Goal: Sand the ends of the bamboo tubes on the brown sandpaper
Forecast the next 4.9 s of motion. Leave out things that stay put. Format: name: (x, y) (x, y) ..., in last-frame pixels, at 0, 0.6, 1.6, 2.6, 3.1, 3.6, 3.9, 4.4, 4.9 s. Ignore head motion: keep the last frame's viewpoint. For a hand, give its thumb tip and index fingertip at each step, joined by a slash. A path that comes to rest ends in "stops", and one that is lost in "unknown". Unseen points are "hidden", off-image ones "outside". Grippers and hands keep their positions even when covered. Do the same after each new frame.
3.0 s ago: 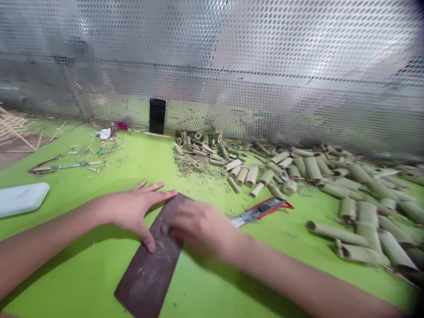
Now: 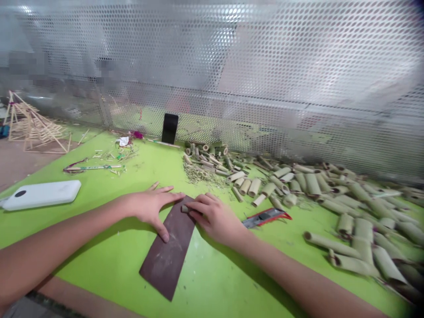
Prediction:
short bamboo tube: (185, 208) (185, 206) (178, 229) (187, 201) (166, 249) (183, 207) (182, 209) (167, 247) (171, 232)
brown sandpaper sheet: (170, 248) (169, 245) (173, 228) stops
left hand: (169, 244)/(184, 194) (169, 244)/(184, 193) (158, 244)/(183, 200) stops
right hand: (190, 211)/(184, 206) (189, 210)/(185, 204) (184, 228)/(178, 224) (187, 214)/(182, 211) (177, 237)/(171, 233) (182, 218)/(177, 216) (181, 221)/(177, 217) (175, 246)/(169, 241) (176, 235)/(172, 232)

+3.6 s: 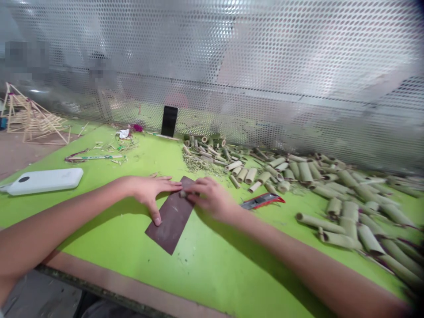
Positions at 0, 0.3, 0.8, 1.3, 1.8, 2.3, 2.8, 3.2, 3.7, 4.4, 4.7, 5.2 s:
short bamboo tube: (184, 193) (183, 195) (169, 229) (173, 216) (194, 190) (187, 207) (188, 203) (189, 201) (189, 205) (194, 191) (191, 210) (196, 191)
brown sandpaper sheet: (172, 216) (173, 215) (175, 215) (175, 216) (175, 218) (176, 219) (174, 224) stops
right hand: (183, 203)/(178, 202) (182, 205)/(178, 203) (177, 228)/(171, 224) (177, 218)/(174, 216) (188, 196)/(191, 200) (182, 205)/(184, 209) (184, 206)/(186, 208) (184, 207)/(186, 209) (185, 205)/(188, 207) (188, 202)/(190, 204) (186, 208)/(188, 208) (190, 203)/(190, 203)

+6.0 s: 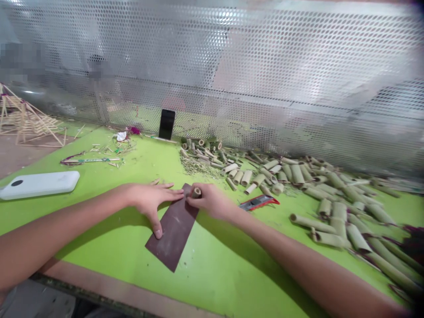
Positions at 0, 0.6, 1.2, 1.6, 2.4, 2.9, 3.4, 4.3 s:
short bamboo tube: (196, 193) (192, 196) (191, 198) (190, 196) (185, 206) (188, 205) (190, 193) (190, 210)
right hand: (188, 207)/(188, 206) (185, 199)/(189, 206) (188, 201)/(187, 196) (185, 203)/(188, 203) (181, 209)/(184, 210) (183, 210)/(185, 210) (187, 203)/(193, 207) (185, 210)/(186, 207)

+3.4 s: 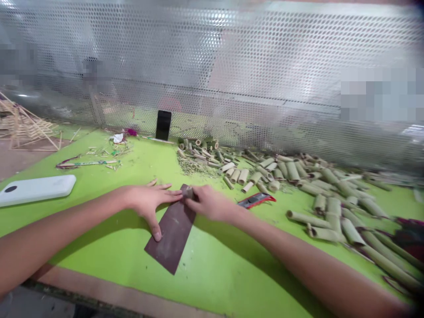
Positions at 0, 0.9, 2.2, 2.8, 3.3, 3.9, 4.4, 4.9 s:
short bamboo tube: (189, 193) (189, 211) (191, 206) (192, 197) (192, 196) (186, 196) (184, 199) (194, 196)
right hand: (186, 204)/(191, 207) (183, 210)/(184, 207) (183, 210)/(185, 208) (182, 208)/(185, 205) (186, 204)/(184, 198) (179, 204)/(185, 207) (179, 203)/(182, 201) (189, 198)/(190, 198)

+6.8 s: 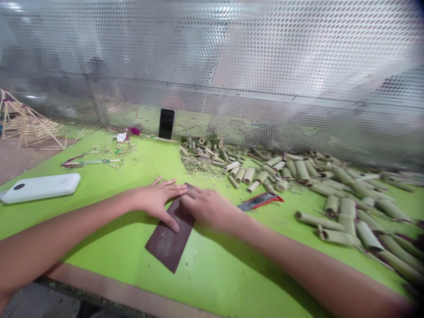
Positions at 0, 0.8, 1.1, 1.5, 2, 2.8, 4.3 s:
short bamboo tube: (182, 200) (181, 203) (184, 199) (179, 216) (176, 218) (178, 212) (179, 215)
right hand: (189, 221)/(182, 213) (183, 207)/(178, 206) (185, 207)/(180, 205) (185, 210)/(181, 210) (182, 211)/(178, 210) (183, 211)/(179, 210) (186, 210)/(182, 209)

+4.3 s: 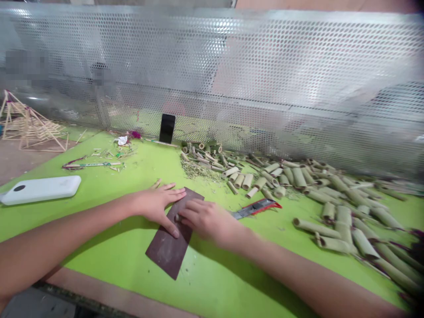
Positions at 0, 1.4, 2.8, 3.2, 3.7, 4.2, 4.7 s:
short bamboo tube: (178, 218) (184, 206) (187, 203) (192, 199) (191, 190) (187, 204) (186, 201)
brown sandpaper sheet: hidden (173, 232) (175, 232) (175, 233) (155, 217) (149, 223) (149, 223)
right hand: (185, 214)/(182, 213) (186, 211)/(182, 208) (181, 206)/(182, 209) (189, 201)/(189, 204) (189, 194)/(188, 187) (182, 199)/(180, 195) (183, 204)/(183, 205)

